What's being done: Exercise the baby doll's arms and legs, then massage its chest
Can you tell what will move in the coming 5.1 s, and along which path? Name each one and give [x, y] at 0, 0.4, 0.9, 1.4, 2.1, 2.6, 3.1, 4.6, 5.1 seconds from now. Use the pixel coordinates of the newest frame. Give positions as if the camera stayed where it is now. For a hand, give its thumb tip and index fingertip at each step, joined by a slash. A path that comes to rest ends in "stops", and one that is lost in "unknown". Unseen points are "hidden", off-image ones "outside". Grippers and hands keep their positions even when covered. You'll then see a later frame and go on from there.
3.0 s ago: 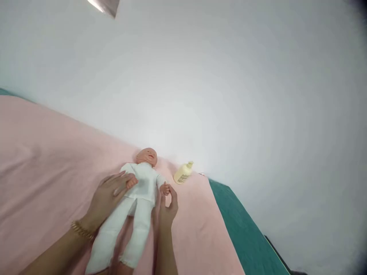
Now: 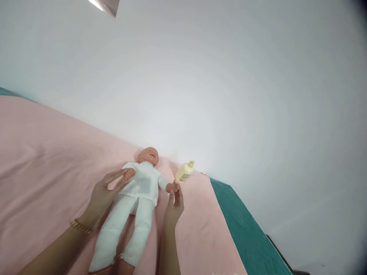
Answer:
left hand: [128, 179]/[127, 172] [91, 170]/[92, 169] [95, 167]/[97, 166] [138, 190]/[140, 181] [119, 173]/[119, 168] [87, 171]/[88, 172] [95, 165]/[100, 162] [93, 165]/[98, 163] unknown
right hand: [173, 190]/[176, 184] [183, 193]/[181, 192] [182, 191]/[183, 190] [155, 195]/[155, 185] [171, 190]/[174, 184] [184, 195]/[181, 194] unknown

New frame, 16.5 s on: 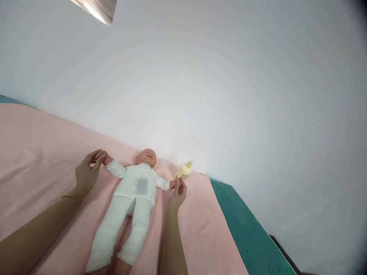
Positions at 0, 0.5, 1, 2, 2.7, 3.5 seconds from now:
left hand: [102, 155]/[101, 151] [87, 180]/[83, 177] [83, 177]/[85, 181] [83, 176]/[85, 182] [83, 171]/[86, 177] [88, 158]/[92, 164]
right hand: [179, 179]/[179, 178] [175, 200]/[177, 200] [177, 201]/[175, 200] [177, 202]/[172, 204] [177, 197]/[176, 197] [182, 188]/[180, 187]

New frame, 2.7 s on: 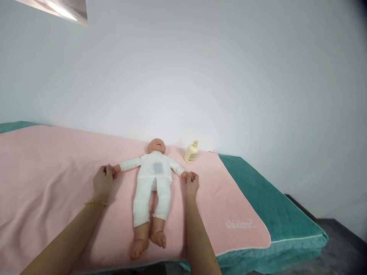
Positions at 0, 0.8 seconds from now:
left hand: [109, 166]/[113, 170] [109, 156]/[114, 160]
right hand: [190, 172]/[190, 173] [193, 165]/[191, 165]

